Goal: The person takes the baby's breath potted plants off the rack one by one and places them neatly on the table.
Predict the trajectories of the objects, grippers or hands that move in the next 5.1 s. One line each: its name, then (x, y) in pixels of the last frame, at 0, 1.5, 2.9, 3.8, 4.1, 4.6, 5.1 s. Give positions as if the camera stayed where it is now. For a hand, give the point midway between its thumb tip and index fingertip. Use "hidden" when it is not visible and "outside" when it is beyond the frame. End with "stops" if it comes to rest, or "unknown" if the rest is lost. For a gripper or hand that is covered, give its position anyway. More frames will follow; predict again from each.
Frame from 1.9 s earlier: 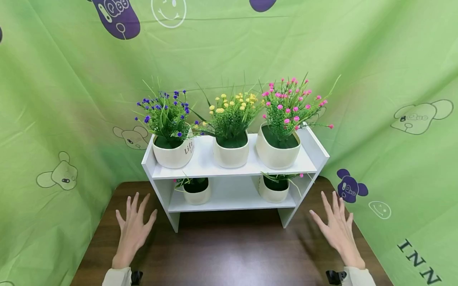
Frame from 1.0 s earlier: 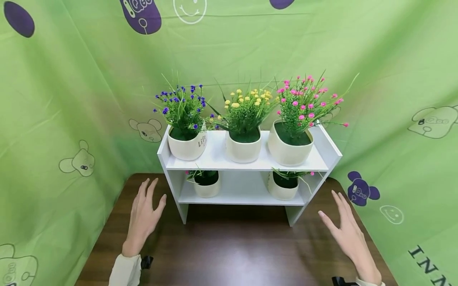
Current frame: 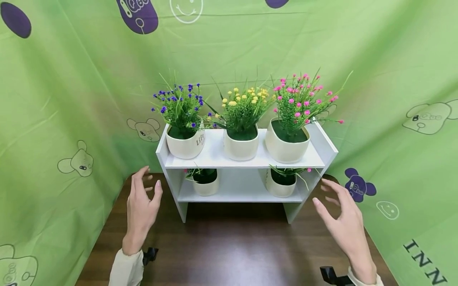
pink baby's breath plant in large white pot: (291, 126) (291, 126) (293, 126) (320, 134) (335, 145) (358, 163) (367, 183)
left hand: (166, 175) (174, 156) stops
right hand: (330, 190) (315, 157) (304, 140) (326, 156) (338, 167) (362, 186) (374, 204)

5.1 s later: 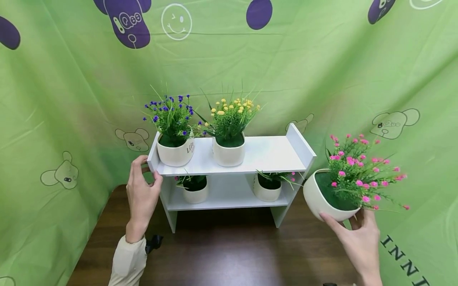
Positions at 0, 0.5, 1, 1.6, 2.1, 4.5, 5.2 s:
pink baby's breath plant in large white pot: (343, 183) (350, 199) (348, 216) (345, 230) (345, 238) (344, 242) (344, 242)
right hand: (350, 201) (355, 213) (354, 228) (352, 243) (354, 249) unknown

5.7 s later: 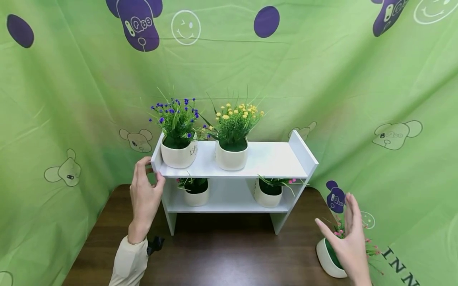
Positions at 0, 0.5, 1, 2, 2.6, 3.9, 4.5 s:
yellow baby's breath plant in white pot: (232, 138) (232, 138) (232, 138) (232, 138) (233, 138) (236, 138) (249, 142)
right hand: (347, 208) (325, 185) (302, 167) (264, 153) (253, 148) (254, 147) (267, 152)

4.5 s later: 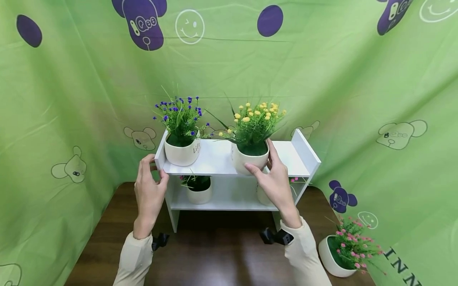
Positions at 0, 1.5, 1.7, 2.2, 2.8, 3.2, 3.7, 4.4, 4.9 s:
yellow baby's breath plant in white pot: (252, 141) (290, 163) (295, 167) (310, 179) (324, 195) (324, 208) (321, 221) (313, 230) (308, 236)
right hand: (270, 151) (306, 175) (311, 180) (326, 192) (341, 208) (342, 222) (342, 236) (334, 245) (328, 248)

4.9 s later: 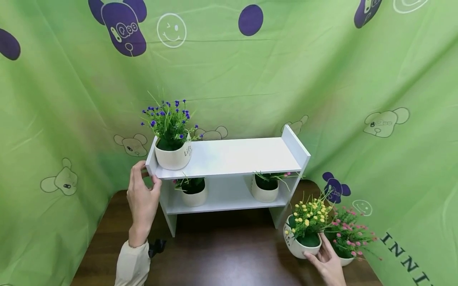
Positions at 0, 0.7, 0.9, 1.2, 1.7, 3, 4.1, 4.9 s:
yellow baby's breath plant in white pot: (305, 230) (298, 236) stops
right hand: (325, 239) (318, 246) (317, 247) (317, 249) (318, 253) (316, 215) (298, 203) (287, 192)

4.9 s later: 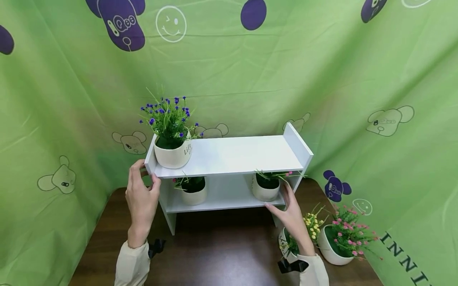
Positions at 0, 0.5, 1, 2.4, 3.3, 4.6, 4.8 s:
pink baby's breath plant in small white pot: (267, 184) (267, 184) (267, 183) (272, 197) (274, 205) (258, 231) (255, 234)
right hand: (288, 191) (282, 185) (282, 184) (286, 204) (286, 214) (274, 240) (272, 242)

